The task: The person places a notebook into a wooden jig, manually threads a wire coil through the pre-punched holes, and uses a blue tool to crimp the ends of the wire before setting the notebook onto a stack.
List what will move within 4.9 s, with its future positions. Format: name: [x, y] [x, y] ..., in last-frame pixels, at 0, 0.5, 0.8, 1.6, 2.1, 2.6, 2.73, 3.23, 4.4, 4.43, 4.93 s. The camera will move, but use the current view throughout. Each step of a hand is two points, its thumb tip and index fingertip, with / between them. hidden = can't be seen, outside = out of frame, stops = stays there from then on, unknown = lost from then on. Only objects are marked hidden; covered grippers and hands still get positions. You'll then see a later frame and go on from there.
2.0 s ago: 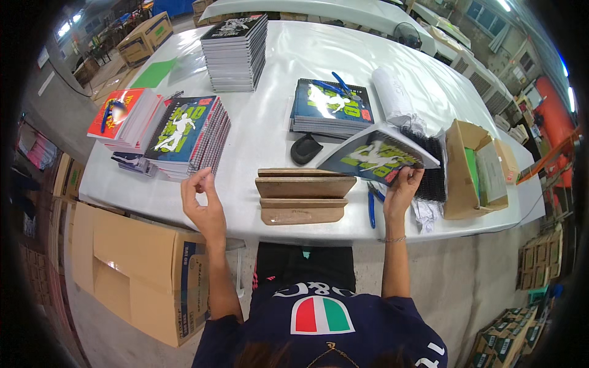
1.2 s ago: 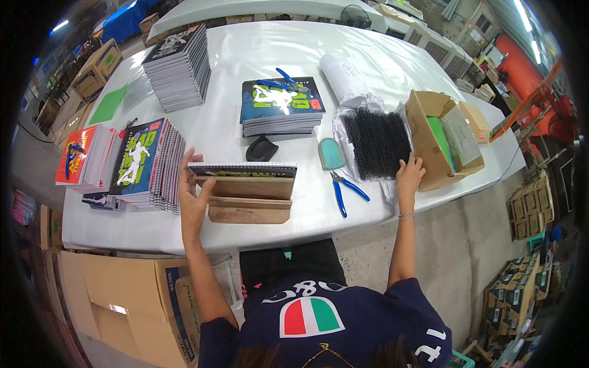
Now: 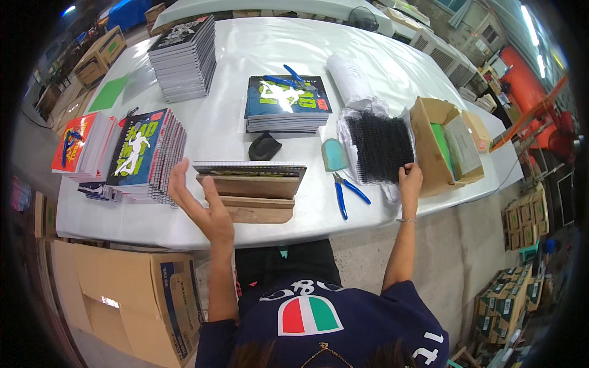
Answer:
blue and green football notebook: [250, 170] [250, 170] [242, 170] [237, 167] [237, 172] [234, 170] [228, 174] [240, 178] [250, 172] [247, 171] [251, 176]
black wire coil: hidden [415, 161] [393, 155] [339, 178] [342, 183] [340, 186] [342, 204] [330, 197] [335, 191] [338, 194] [321, 185]
black rubber pad: [265, 146] [265, 146] [265, 146] [265, 146] [265, 146] [265, 146] [265, 146] [260, 149] [335, 169] [329, 177] [303, 168]
left hand: [207, 177]/[187, 160] [297, 185]/[285, 165] [310, 177]/[292, 159] [303, 171]/[293, 157] [304, 178]/[293, 166] [303, 179]/[300, 166] [300, 188]/[299, 178] [285, 181]/[279, 173] [287, 183]/[271, 164] [285, 184]/[269, 167] [280, 185]/[269, 174]
right hand: [402, 169]/[407, 168] [420, 161]/[422, 157] [394, 148]/[405, 135] [318, 164]/[312, 160] [317, 177]/[312, 168] [315, 174]/[312, 173] [311, 175]/[310, 182] [263, 166]/[263, 147] [351, 177]/[319, 170] [347, 185]/[316, 174] [314, 177]/[300, 169]

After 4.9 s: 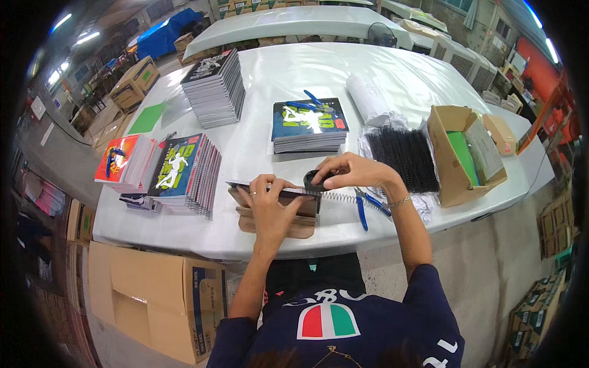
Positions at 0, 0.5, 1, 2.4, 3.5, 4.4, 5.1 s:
black wire coil: [341, 198] [341, 199] [337, 199] [320, 201] [301, 184] [292, 177] [292, 174]
black rubber pad: [318, 181] [319, 179] [305, 178] [281, 179] [278, 172] [255, 155] [294, 164]
left hand: [303, 199]/[292, 189] [300, 199]/[292, 189] [300, 200]/[286, 177] [288, 204]/[252, 176] [247, 184]/[238, 170] [246, 182]/[234, 160] [250, 181]/[243, 172]
right hand: [329, 189]/[319, 183] [332, 193]/[322, 186] [318, 197]/[311, 189] [298, 209]/[291, 196] [280, 161]/[288, 173] [260, 157]/[271, 163] [297, 157]/[298, 154]

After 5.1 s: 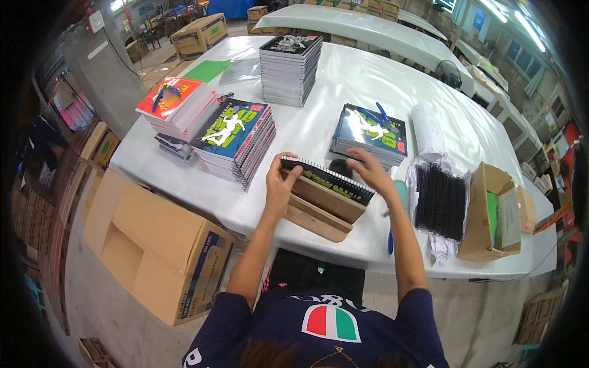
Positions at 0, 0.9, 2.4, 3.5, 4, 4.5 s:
blue and green football notebook: [328, 182] [338, 184] [250, 111] hidden [232, 124] [232, 125]
blue and green football notebook: [371, 130] [371, 130] [371, 130] [365, 130] [375, 119] [410, 130]
black wire coil: [335, 177] [344, 179] [276, 101] [245, 136] stops
blue-handled pliers: [391, 236] [305, 207] [384, 222] stops
blue-handled pliers: [378, 117] [378, 117] [378, 117] [378, 117] [367, 113] [358, 125]
slotted wooden jig: [321, 206] [334, 207] [330, 199] stops
left hand: [299, 170]/[294, 159] [298, 189]/[303, 178] [235, 55]/[238, 53] unknown
right hand: [348, 163]/[348, 160] [299, 223]/[311, 194] [380, 229]/[384, 220] [395, 136]/[399, 136] [404, 123]/[407, 118] [428, 153]/[436, 149]

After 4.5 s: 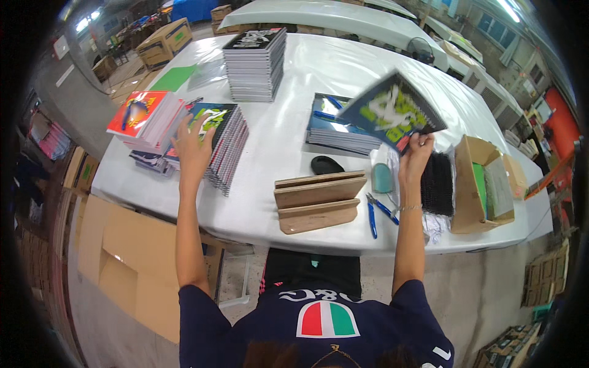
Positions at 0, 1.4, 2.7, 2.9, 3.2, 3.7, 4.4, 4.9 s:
blue and green football notebook: [393, 112] [306, 171] [309, 169] [307, 168] [303, 168] [303, 173] [301, 176] [299, 168]
black wire coil: hidden hidden [440, 186] [399, 188] [390, 196] [387, 201] stops
left hand: [213, 130]/[207, 115] [272, 163]/[261, 143] [355, 191]/[345, 168] [360, 187]/[345, 167] [357, 184]/[342, 173] [353, 192]/[341, 181] [344, 195]/[343, 186] [355, 188]/[354, 179]
right hand: [414, 134]/[422, 129] [440, 198]/[442, 197] [454, 180]/[455, 167] [389, 178]/[386, 169] [373, 177]/[369, 173] [367, 193]/[364, 184] [371, 193]/[363, 189] [371, 182]/[366, 183]

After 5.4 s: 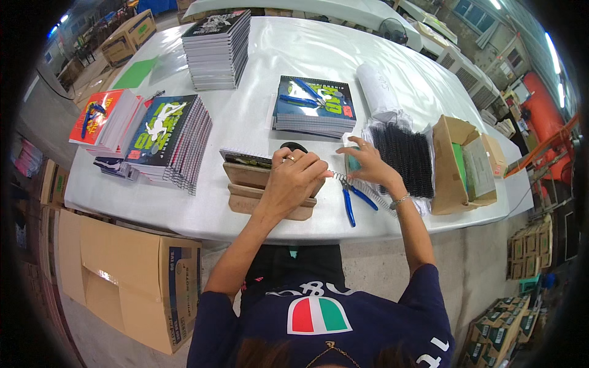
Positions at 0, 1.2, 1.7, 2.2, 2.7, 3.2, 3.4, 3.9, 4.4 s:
blue and green football notebook: [262, 161] [274, 166] [270, 164] [275, 162] stops
black wire coil: [364, 190] [343, 180] [349, 190] [341, 174] [326, 173] [323, 167] [320, 162] stops
black rubber pad: [294, 148] [349, 148] [331, 164] [324, 155] [315, 155] [318, 127] [326, 141] [314, 124] [297, 146]
left hand: [328, 177]/[323, 167] [314, 178]/[298, 165] [314, 176]/[298, 162] [312, 176]/[294, 149] [299, 171]/[279, 145] [278, 163]/[254, 138] [277, 160]/[257, 136] [278, 160]/[261, 145] [276, 160]/[260, 146]
right hand: [348, 178]/[336, 150] [366, 148]/[338, 145] [340, 159]/[336, 159] [324, 152]/[332, 158] [320, 147]/[329, 153] [307, 134]/[314, 141] [305, 145]/[333, 140] [314, 113]/[314, 114] [298, 144]/[316, 153]

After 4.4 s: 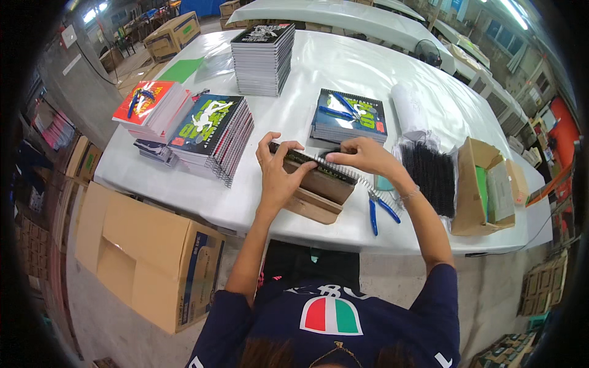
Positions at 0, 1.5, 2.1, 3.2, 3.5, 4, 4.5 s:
black wire coil: [350, 174] [333, 166] [334, 165] [331, 163] [329, 162] [323, 160] [324, 159]
black rubber pad: [333, 155] [327, 137] [314, 134] [324, 141] [319, 139] [293, 134] [307, 106]
left hand: [313, 165]/[300, 151] [291, 158]/[279, 139] [289, 154]/[279, 142] [290, 156]/[282, 141] [291, 153]/[283, 136] [278, 151]/[273, 130] [280, 149]/[279, 134]
right hand: [334, 152]/[350, 163] [336, 119]/[320, 141] [308, 121]/[314, 145] [306, 135]/[330, 146] [307, 128]/[324, 142] [296, 106]/[302, 132] [314, 82]/[303, 105]

